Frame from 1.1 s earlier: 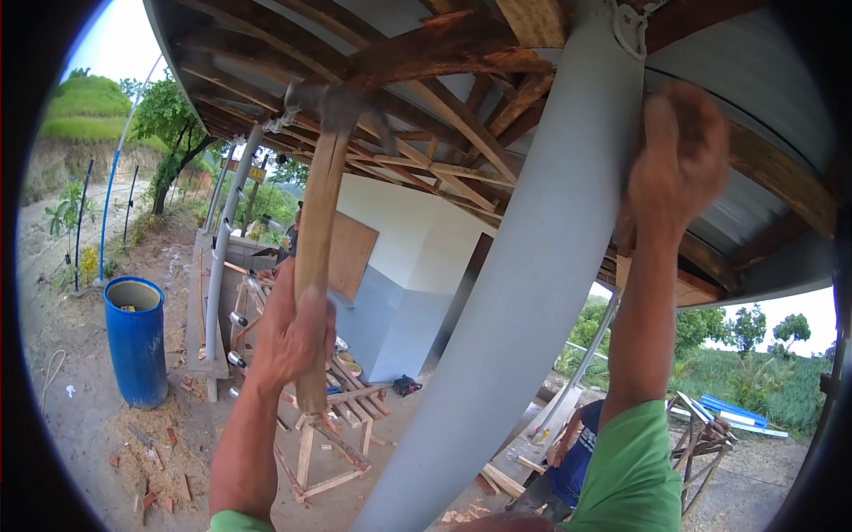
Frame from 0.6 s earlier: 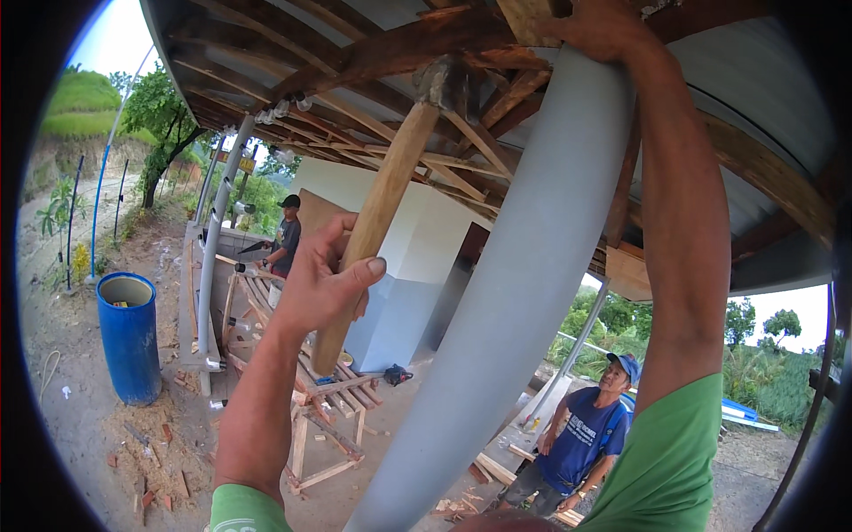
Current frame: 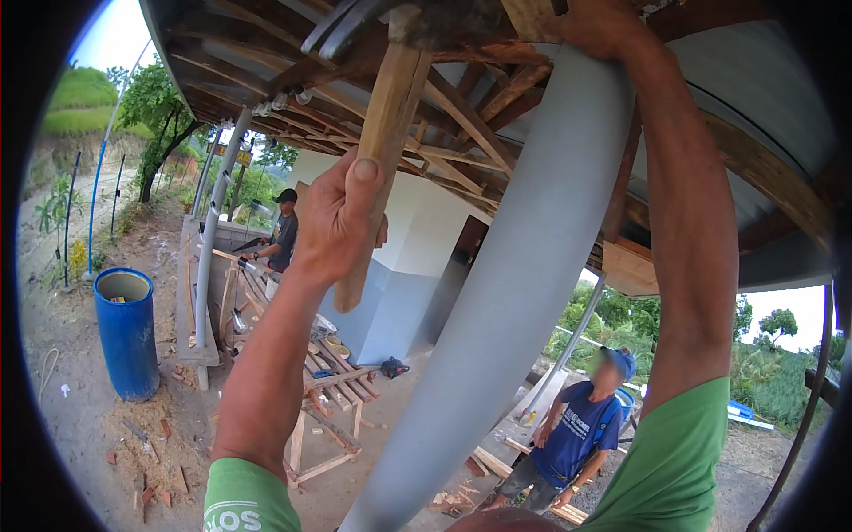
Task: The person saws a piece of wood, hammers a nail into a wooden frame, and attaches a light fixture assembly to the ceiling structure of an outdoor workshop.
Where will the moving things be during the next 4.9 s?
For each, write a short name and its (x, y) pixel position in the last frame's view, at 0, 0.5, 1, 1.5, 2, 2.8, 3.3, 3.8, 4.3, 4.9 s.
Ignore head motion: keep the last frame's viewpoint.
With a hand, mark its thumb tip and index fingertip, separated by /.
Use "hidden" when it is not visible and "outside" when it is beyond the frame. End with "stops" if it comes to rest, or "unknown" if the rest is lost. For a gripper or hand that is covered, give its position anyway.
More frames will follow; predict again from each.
wooden-handled claw hammer: (382, 133) (383, 118) (379, 123) (367, 122) (354, 131) (398, 149) (370, 133) (380, 119) (410, 78) (432, 4)
left hand: (367, 149)/(388, 176) (396, 71)/(408, 79) (403, 60)/(410, 54) (392, 71)/(406, 77) (378, 91)/(379, 104) (425, 98)/(429, 118) (409, 78)/(403, 100) (390, 51)/(388, 70) (432, 84)/(418, 77) outside
right hand: (550, 21)/outside (547, 18)/outside (551, 24)/outside (555, 26)/(553, 2) (559, 23)/outside (563, 24)/(559, 4) (552, 26)/(554, 2) (582, 16)/outside (607, 188)/(521, 139) (603, 188)/(515, 136)

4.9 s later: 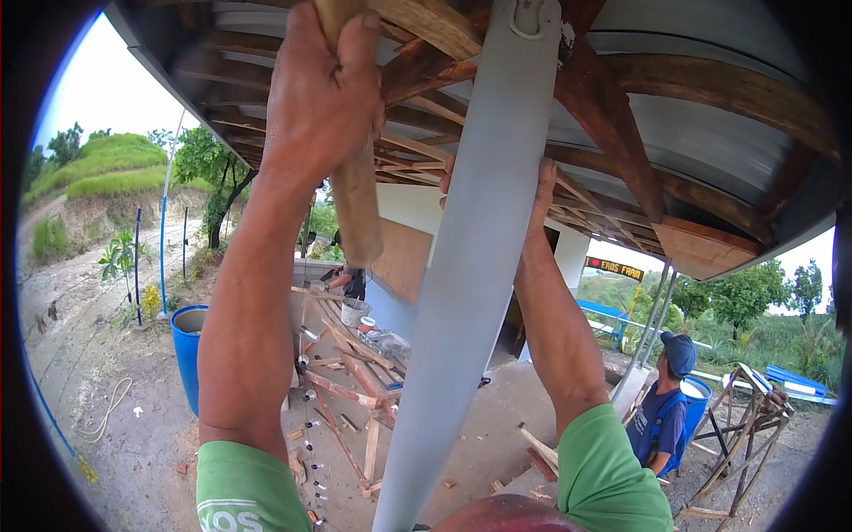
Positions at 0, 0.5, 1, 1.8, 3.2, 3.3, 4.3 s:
wooden-handled claw hammer: (345, 80) (399, 117) (400, 132) (369, 146) (382, 112) (374, 102) (234, 207)
left hand: (380, 36)/(359, 46) (415, 86)/(396, 86) (431, 107)/(400, 111) (406, 100)/(379, 90) (434, 70)/(413, 53) (417, 64)/(392, 58) (254, 210)/(232, 208)
right hand: (557, 163)/(473, 141) (565, 155)/(469, 140) (555, 160)/(473, 139) (550, 161)/(468, 141) (528, 153)/(465, 142) (529, 152)/(468, 142) (532, 159)/(471, 145)

